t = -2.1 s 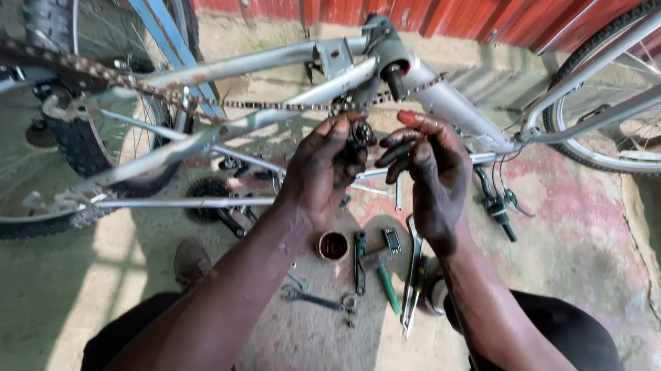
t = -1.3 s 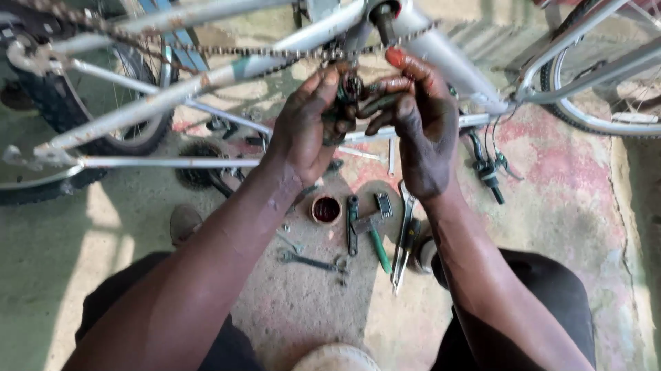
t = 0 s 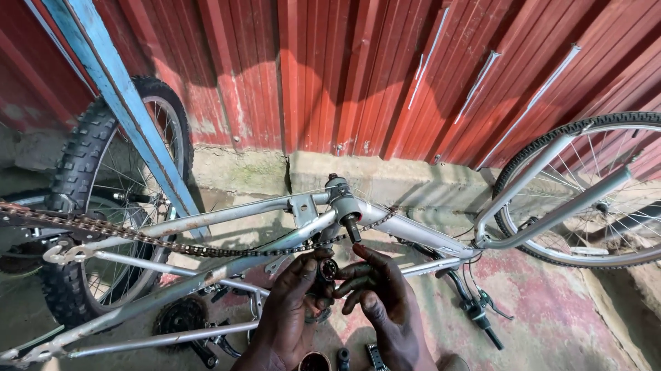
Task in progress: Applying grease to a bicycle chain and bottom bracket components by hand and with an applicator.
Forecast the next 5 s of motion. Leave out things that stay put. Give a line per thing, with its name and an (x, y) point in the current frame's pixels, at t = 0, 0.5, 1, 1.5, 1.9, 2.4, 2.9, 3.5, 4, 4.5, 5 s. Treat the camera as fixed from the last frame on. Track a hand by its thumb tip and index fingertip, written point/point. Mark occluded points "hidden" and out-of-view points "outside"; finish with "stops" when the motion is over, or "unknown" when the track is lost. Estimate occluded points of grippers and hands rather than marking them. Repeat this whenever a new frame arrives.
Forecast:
small round metal bearing cup: (328, 270) (325, 272) (331, 275) (324, 280) (322, 277) (319, 280) (322, 278) (319, 274) (317, 272) (320, 276) (323, 276)
left hand: (316, 264)/(330, 254) (309, 268)/(326, 261) (319, 271)/(330, 259) (309, 277)/(319, 265) (305, 273)/(316, 263) (302, 275)/(316, 263) (303, 273)/(317, 261) (298, 270)/(314, 256) (298, 270)/(313, 259) (303, 273)/(318, 261) (306, 269)/(321, 258)
right hand: (364, 294)/(357, 248) (359, 295)/(354, 251) (366, 306)/(359, 254) (351, 316)/(347, 260) (352, 318)/(348, 259) (363, 303)/(353, 256) (374, 287)/(356, 260) (369, 291)/(354, 260) (365, 298)/(353, 257) stops

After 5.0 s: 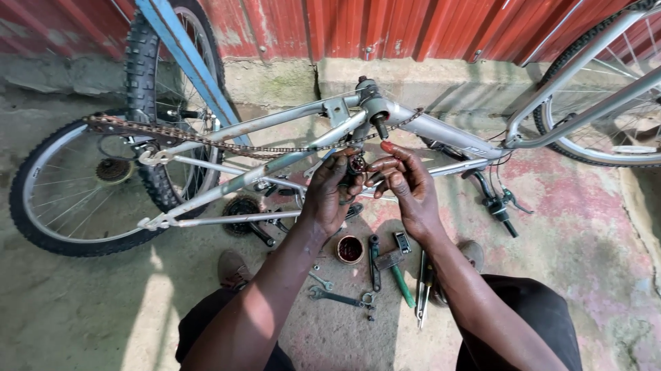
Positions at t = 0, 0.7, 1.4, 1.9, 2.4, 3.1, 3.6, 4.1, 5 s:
right hand: (395, 175)/(385, 143) (397, 174)/(387, 142) (398, 173)/(388, 142) (402, 172)/(393, 140) (398, 173)/(388, 142) (395, 171)/(387, 141) (380, 177)/(381, 147) stops

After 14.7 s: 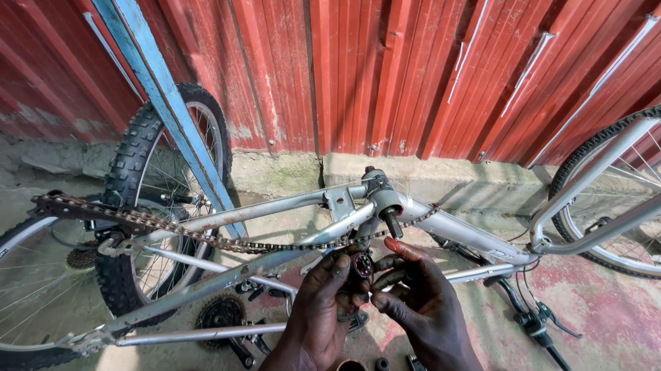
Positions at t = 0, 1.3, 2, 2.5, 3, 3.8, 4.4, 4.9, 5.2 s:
small round metal bearing cup: (362, 265) (360, 266) (359, 274) (362, 269) (361, 273) (350, 275) (354, 278) (356, 279) (351, 283)
left hand: (348, 260)/(362, 252) (342, 262)/(357, 259) (342, 272)/(355, 261) (342, 264)/(357, 253) (343, 267)/(358, 259) (334, 268)/(350, 265) (338, 269)/(351, 270) (336, 271)/(354, 269) (333, 273)/(352, 272)
right hand: (374, 303)/(386, 245) (368, 303)/(384, 244) (373, 315)/(392, 255) (406, 285)/(400, 268) (378, 302)/(389, 266) (387, 307)/(389, 276) (409, 323)/(414, 266) (393, 321)/(401, 263) (394, 305)/(391, 276)

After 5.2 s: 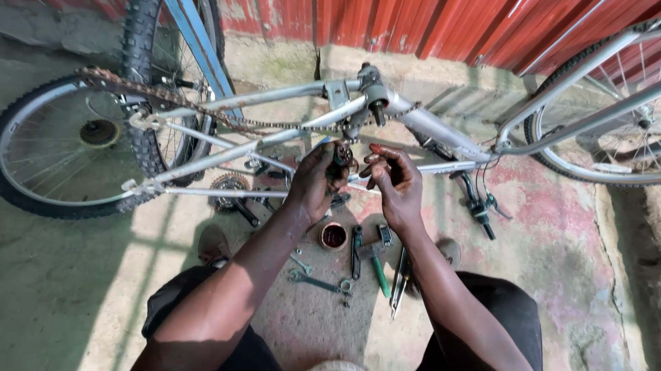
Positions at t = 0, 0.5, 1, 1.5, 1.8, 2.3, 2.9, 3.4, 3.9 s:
small round metal bearing cup: (342, 155) (341, 156) (342, 153) (333, 157) (337, 159) (348, 171) (347, 174) (347, 172) (346, 167)
left hand: (328, 146)/(344, 146) (327, 145)/(342, 146) (328, 145)/(341, 149) (318, 150)/(330, 149) (322, 159)/(333, 150) (334, 164)/(347, 168) (335, 166)/(347, 180) (333, 164)/(348, 169) (335, 166)/(344, 156)
right hand: (373, 167)/(374, 148) (324, 247)/(331, 232) (324, 257)/(330, 234) (323, 246)/(338, 230) (358, 192)/(362, 180) (370, 194)/(359, 170) (364, 199)/(360, 180) (352, 208)/(349, 172) (353, 217)/(346, 182)

